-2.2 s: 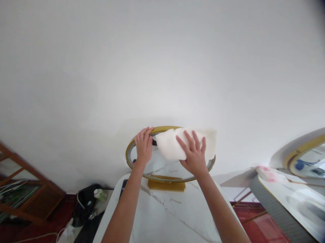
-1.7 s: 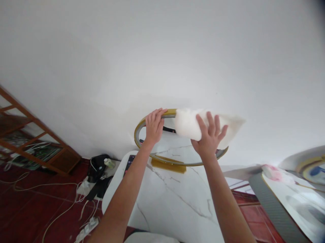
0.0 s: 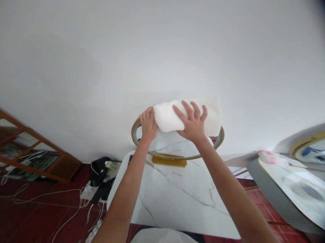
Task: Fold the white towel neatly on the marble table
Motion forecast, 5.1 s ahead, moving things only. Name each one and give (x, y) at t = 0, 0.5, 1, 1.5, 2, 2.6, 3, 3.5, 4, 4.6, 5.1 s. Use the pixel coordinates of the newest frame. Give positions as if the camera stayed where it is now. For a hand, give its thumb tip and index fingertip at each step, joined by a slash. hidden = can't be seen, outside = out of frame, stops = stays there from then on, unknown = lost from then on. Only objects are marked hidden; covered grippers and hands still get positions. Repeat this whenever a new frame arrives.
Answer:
white towel: (187, 116) (187, 125) (180, 152) (186, 132) (186, 131) (186, 131) (179, 146) (167, 138) (159, 138) (154, 138) (155, 146)
left hand: (158, 117)/(158, 107) (159, 117)/(160, 106) (159, 117)/(160, 107) (160, 116)/(160, 107) (160, 116)/(160, 106) (160, 117)/(160, 106) (141, 127)/(137, 118) (139, 138)/(131, 130) (134, 138)/(130, 130) stops
right hand: (175, 126)/(176, 108) (177, 135)/(176, 122) (180, 157)/(171, 150) (180, 140)/(175, 129) (178, 140)/(174, 128) (180, 139)/(176, 128) (177, 153)/(169, 143) (164, 144)/(155, 136) (153, 144)/(144, 137) (147, 144)/(138, 137) (150, 152)/(142, 147)

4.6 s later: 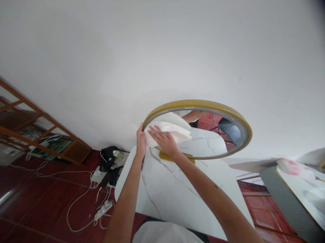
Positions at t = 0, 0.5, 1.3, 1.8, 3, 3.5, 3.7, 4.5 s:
white towel: (166, 135) (165, 142) (178, 158) (181, 156) (215, 166) (236, 152) (232, 149) (215, 163)
left hand: (143, 133)/(142, 125) (143, 132)/(142, 125) (151, 145)/(151, 141) (160, 151)/(162, 151) (187, 163)/(190, 160) (262, 141)/(276, 131) (244, 142)/(262, 134) (240, 142)/(261, 136)
right hand: (158, 140)/(149, 133) (160, 148)/(152, 142) (174, 159)/(166, 156) (179, 161)/(171, 155) (214, 178)/(219, 163) (228, 155)/(246, 148) (220, 152)/(231, 143) (211, 162)/(217, 153)

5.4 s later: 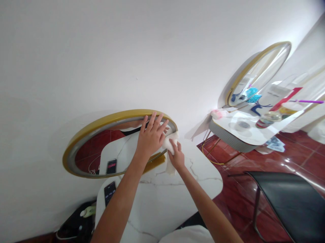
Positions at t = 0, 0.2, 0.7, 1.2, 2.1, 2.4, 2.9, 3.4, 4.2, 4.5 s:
white towel: (171, 148) (173, 156) (180, 135) (179, 137) (185, 160) (183, 158) (181, 156) (182, 153) (173, 164) (169, 169)
left hand: (163, 132)/(170, 121) (163, 132)/(169, 121) (163, 132)/(167, 121) (164, 131)/(166, 123) (168, 135)/(173, 125) (173, 153)/(176, 150) unknown
right hand: (170, 151)/(171, 140) (172, 156)/(172, 145) (176, 125)/(176, 113) (176, 124)/(174, 116) (184, 140)/(182, 137) (183, 139)/(182, 134) (179, 142)/(179, 135) (179, 142)/(181, 134) (170, 155)/(170, 148) (166, 158)/(167, 151)

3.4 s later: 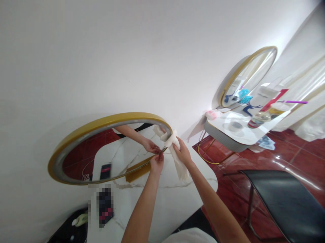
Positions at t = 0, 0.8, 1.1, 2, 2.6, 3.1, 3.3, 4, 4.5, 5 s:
white towel: (177, 155) (168, 166) (165, 171) (147, 185) (146, 193) (153, 218) (153, 217) (150, 189) (157, 215) (149, 191)
left hand: (159, 156)/(158, 151) (147, 165)/(146, 162) (138, 172)/(137, 169) (127, 178)/(127, 175) (137, 190)/(137, 189) (135, 229)/(132, 219) (142, 223)/(142, 209) (144, 192)/(143, 181) (152, 221)/(150, 205) (139, 191)/(131, 185)
right hand: (174, 144)/(176, 136) (165, 157)/(166, 150) (162, 160)/(163, 153) (141, 176)/(141, 168) (143, 194)/(140, 184) (158, 203)/(152, 194) (158, 217)/(150, 208) (155, 191)/(146, 183) (167, 223)/(157, 209) (152, 200)/(145, 183)

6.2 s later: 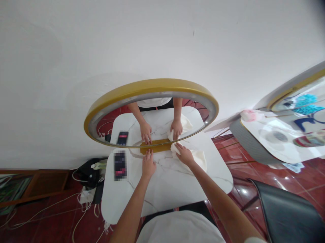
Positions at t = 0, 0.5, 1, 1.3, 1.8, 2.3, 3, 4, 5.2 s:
white towel: (189, 159) (186, 158) (181, 160) (171, 161) (183, 161) (167, 161) (181, 163) (187, 163) (169, 164)
left hand: (152, 162)/(153, 150) (151, 163)/(152, 150) (150, 162)/(151, 151) (148, 164)/(148, 152) (147, 165)/(148, 152) (147, 165)/(148, 152) (147, 165)/(148, 152) (147, 164)/(148, 152) (142, 165)/(141, 157)
right hand: (177, 153)/(174, 144) (175, 155)/(171, 146) (169, 158)/(166, 149) (159, 160)/(156, 151) (171, 155)/(169, 147) (156, 161)/(152, 152) (170, 156)/(168, 147) (175, 155)/(174, 146) (157, 163)/(153, 153)

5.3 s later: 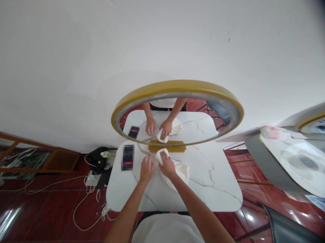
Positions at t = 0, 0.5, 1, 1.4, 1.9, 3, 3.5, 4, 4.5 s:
white towel: (174, 168) (159, 173) (153, 167) (151, 166) (159, 171) (156, 168) (164, 172) (168, 176) (157, 171)
left hand: (152, 162)/(152, 155) (159, 159)/(159, 150) (153, 156)/(156, 148) (150, 150)/(152, 143) (158, 159)/(162, 150) (153, 153)/(154, 144) (161, 158)/(158, 149) (168, 163)/(169, 153) (155, 158)/(155, 148)
right hand: (161, 163)/(161, 152) (161, 163)/(161, 152) (174, 162)/(173, 151) (174, 163)/(173, 151) (174, 164)/(173, 152) (174, 164)/(173, 152) stops

